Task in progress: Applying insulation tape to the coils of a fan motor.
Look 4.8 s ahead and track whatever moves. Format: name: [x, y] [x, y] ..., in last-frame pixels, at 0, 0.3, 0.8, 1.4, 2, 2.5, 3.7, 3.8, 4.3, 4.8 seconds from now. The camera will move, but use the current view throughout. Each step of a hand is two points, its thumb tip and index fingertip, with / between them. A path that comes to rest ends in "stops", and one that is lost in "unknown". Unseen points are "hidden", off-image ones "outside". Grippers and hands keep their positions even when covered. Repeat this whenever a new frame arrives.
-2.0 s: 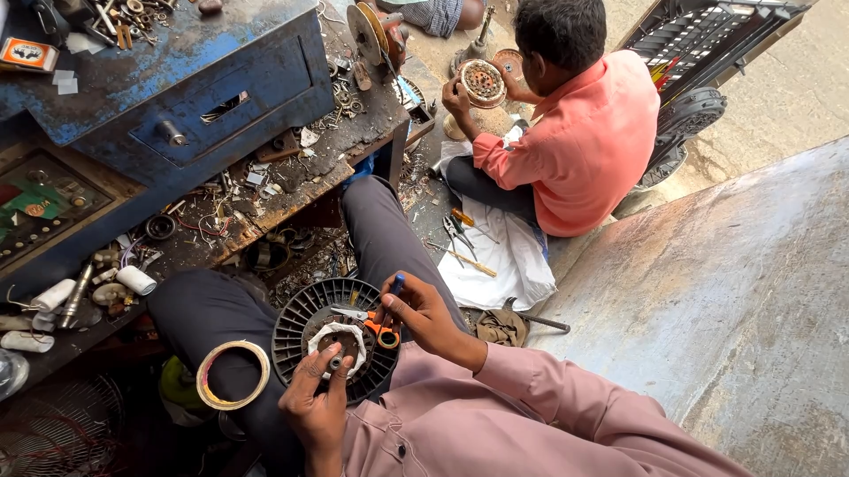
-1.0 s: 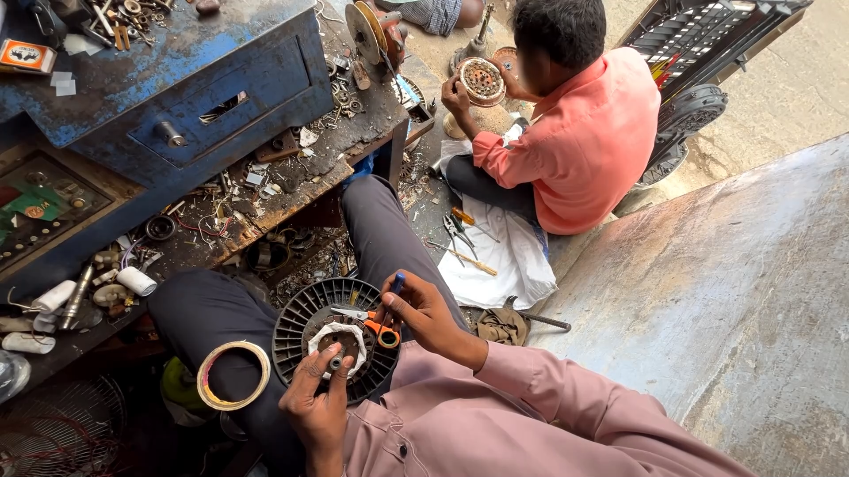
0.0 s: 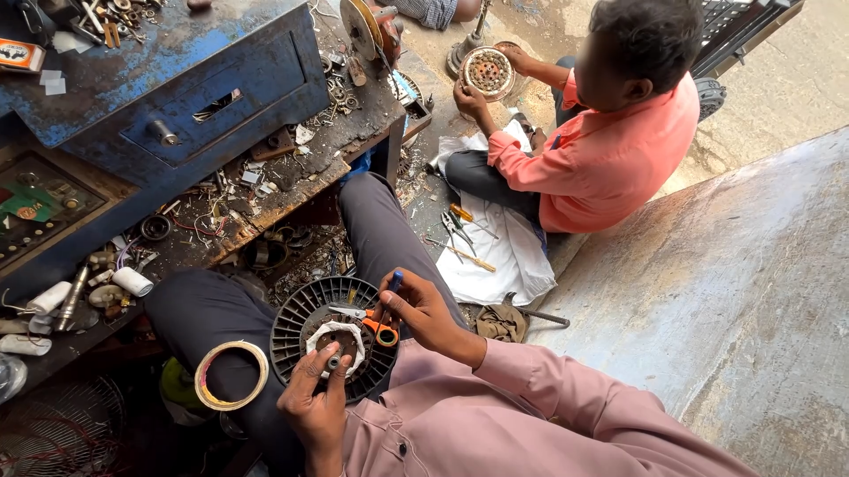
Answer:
blue-handled screwdriver: [389, 295] [388, 296] [389, 296] [388, 296] [389, 297] [399, 292] [354, 303] [360, 302] [344, 300] [320, 317]
left hand: [347, 357]/[333, 346] [348, 358]/[334, 346] [347, 357]/[333, 347] [349, 359]/[334, 348] [348, 358]/[334, 348] [352, 371]/[335, 362] [343, 366]/[328, 347] [346, 365]/[331, 345] [348, 365]/[327, 347] [358, 366]/[314, 357]
right hand: [387, 293]/[384, 297] [386, 294]/[384, 297] [386, 295]/[383, 298] [386, 294]/[384, 298] [387, 292]/[386, 297] [396, 287]/[394, 288] [351, 294]/[361, 297] [358, 296]/[366, 298] [342, 301]/[346, 303] [313, 317]/[325, 320]

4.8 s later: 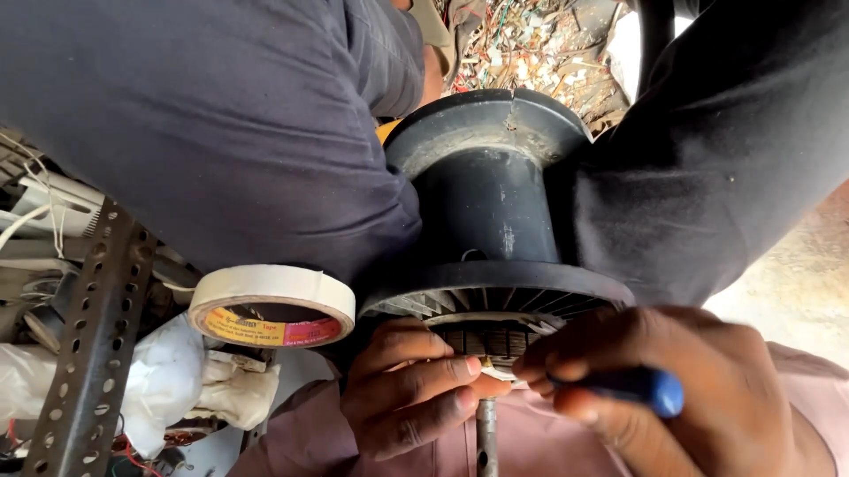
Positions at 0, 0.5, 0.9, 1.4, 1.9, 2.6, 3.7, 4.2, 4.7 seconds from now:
fan motor stator with shaft and white tape: [486, 358] [485, 343] [493, 354] [494, 385] [488, 383] [526, 404] outside outside outside
blue-handled screwdriver: [577, 380] [592, 369] [697, 362] [652, 342] [581, 344] [831, 409] [800, 455] outside outside
left hand: [507, 379]/[472, 389] [496, 374]/[475, 363] [489, 360]/[460, 360] [502, 388]/[508, 380] [496, 383]/[493, 351] [507, 403]/[512, 424] outside outside outside
right hand: [577, 399]/[571, 371] [588, 383]/[589, 354] [795, 409]/[752, 348] [699, 359]/[681, 321] [587, 348]/[587, 329] outside outside outside outside

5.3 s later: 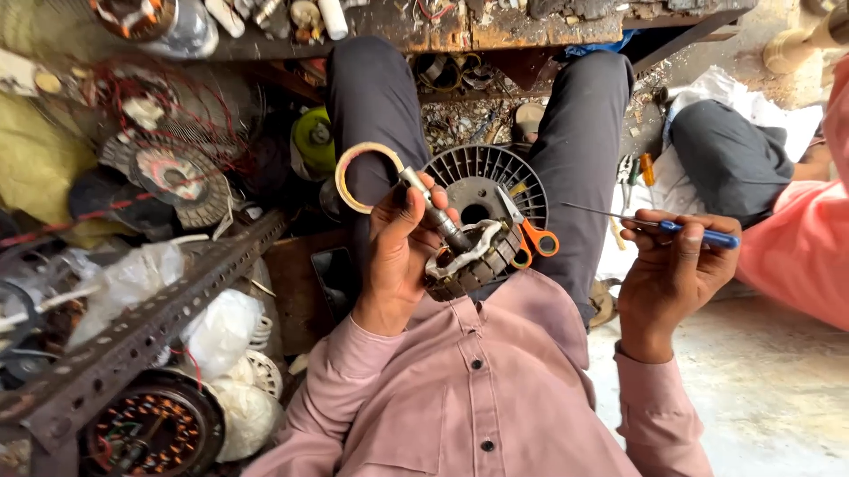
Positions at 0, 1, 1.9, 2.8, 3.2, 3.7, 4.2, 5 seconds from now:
fan motor stator with shaft and white tape: [471, 257] [449, 290] [452, 303] [468, 274] [469, 290] [459, 290] [457, 290] [451, 281]
blue-handled screwdriver: [659, 225] [645, 226] hidden [633, 338] [612, 335] [509, 309] [504, 307] [503, 296]
left hand: [409, 193]/[423, 183] [403, 219]/[430, 209] [376, 288]/[399, 262] [413, 216]/[441, 207] [425, 224]/[454, 215] [412, 227]/[443, 220] [406, 226]/[439, 219] [409, 221]/[440, 215]
right hand: [698, 226]/[688, 226] [684, 234]/[679, 220] [525, 301]/[454, 260] [826, 453]/[718, 412] [683, 364]/[632, 357] [656, 434]/[602, 391] [659, 414]/[609, 376] [638, 403]/[601, 367]

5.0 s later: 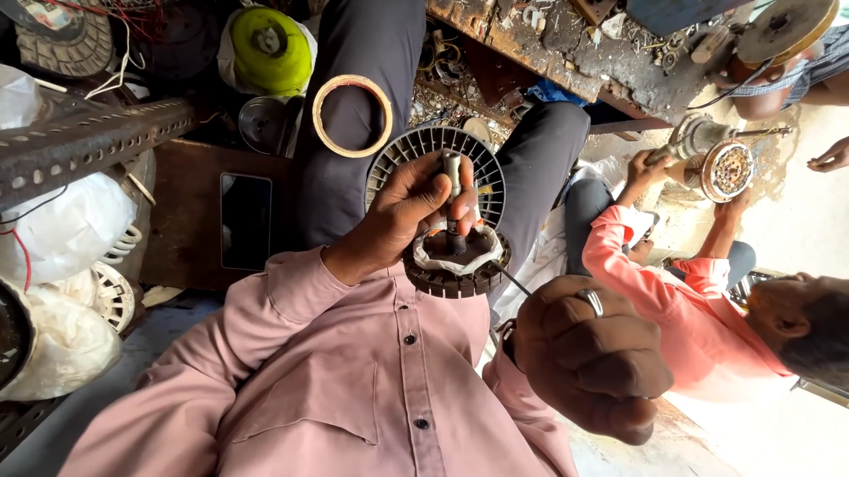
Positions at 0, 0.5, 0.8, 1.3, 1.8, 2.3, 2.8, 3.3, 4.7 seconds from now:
fan motor stator with shaft and white tape: [458, 258] [457, 265] [451, 260] [452, 257] [449, 253] [449, 251] [452, 248] [456, 248] [451, 241]
blue-handled screwdriver: [523, 289] [523, 290] [523, 291] [556, 301] [509, 290] [471, 285] [481, 283] [485, 276] hidden
left hand: [447, 180]/[469, 188] [456, 181]/[475, 193] [446, 176]/[465, 185] [450, 178]/[463, 192] [459, 182]/[464, 195] [457, 174]/[466, 186] [455, 175]/[466, 182] [460, 175]/[468, 186] [464, 172]/[468, 173]
right hand: [658, 414]/[593, 378] [673, 412]/[603, 375] [686, 416]/[610, 378] [737, 441]/[655, 398] [638, 389]/[582, 366] [586, 385]/[529, 358] [596, 376]/[559, 359] [610, 356]/[570, 344] [570, 387]/[534, 359]

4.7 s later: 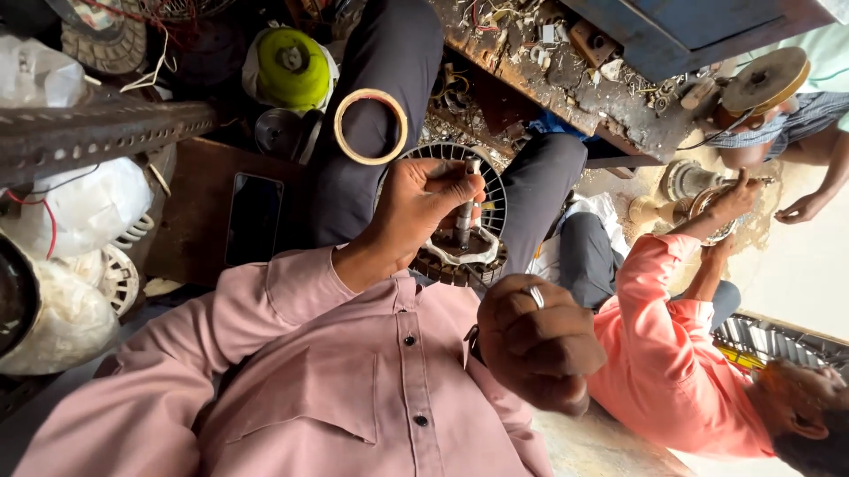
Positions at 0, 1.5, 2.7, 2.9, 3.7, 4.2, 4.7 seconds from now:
fan motor stator with shaft and white tape: [460, 248] [453, 241] [450, 239] [451, 238] [451, 221] [475, 205] [490, 187]
blue-handled screwdriver: hidden hidden [482, 267] [497, 271] [543, 282] [588, 271] [569, 181]
left hand: [477, 182]/[480, 185] [482, 194]/[475, 197] [473, 181]/[465, 183] [476, 182]/[470, 182] [482, 210]/[468, 193] [481, 227]/[499, 205] [440, 171]/[437, 153]
right hand: [576, 381]/[539, 359] [598, 375]/[553, 363] [554, 342]/[528, 336] [563, 336]/[525, 328] [622, 324]/[588, 324] [634, 259]/[613, 251] [554, 175]/[572, 156]

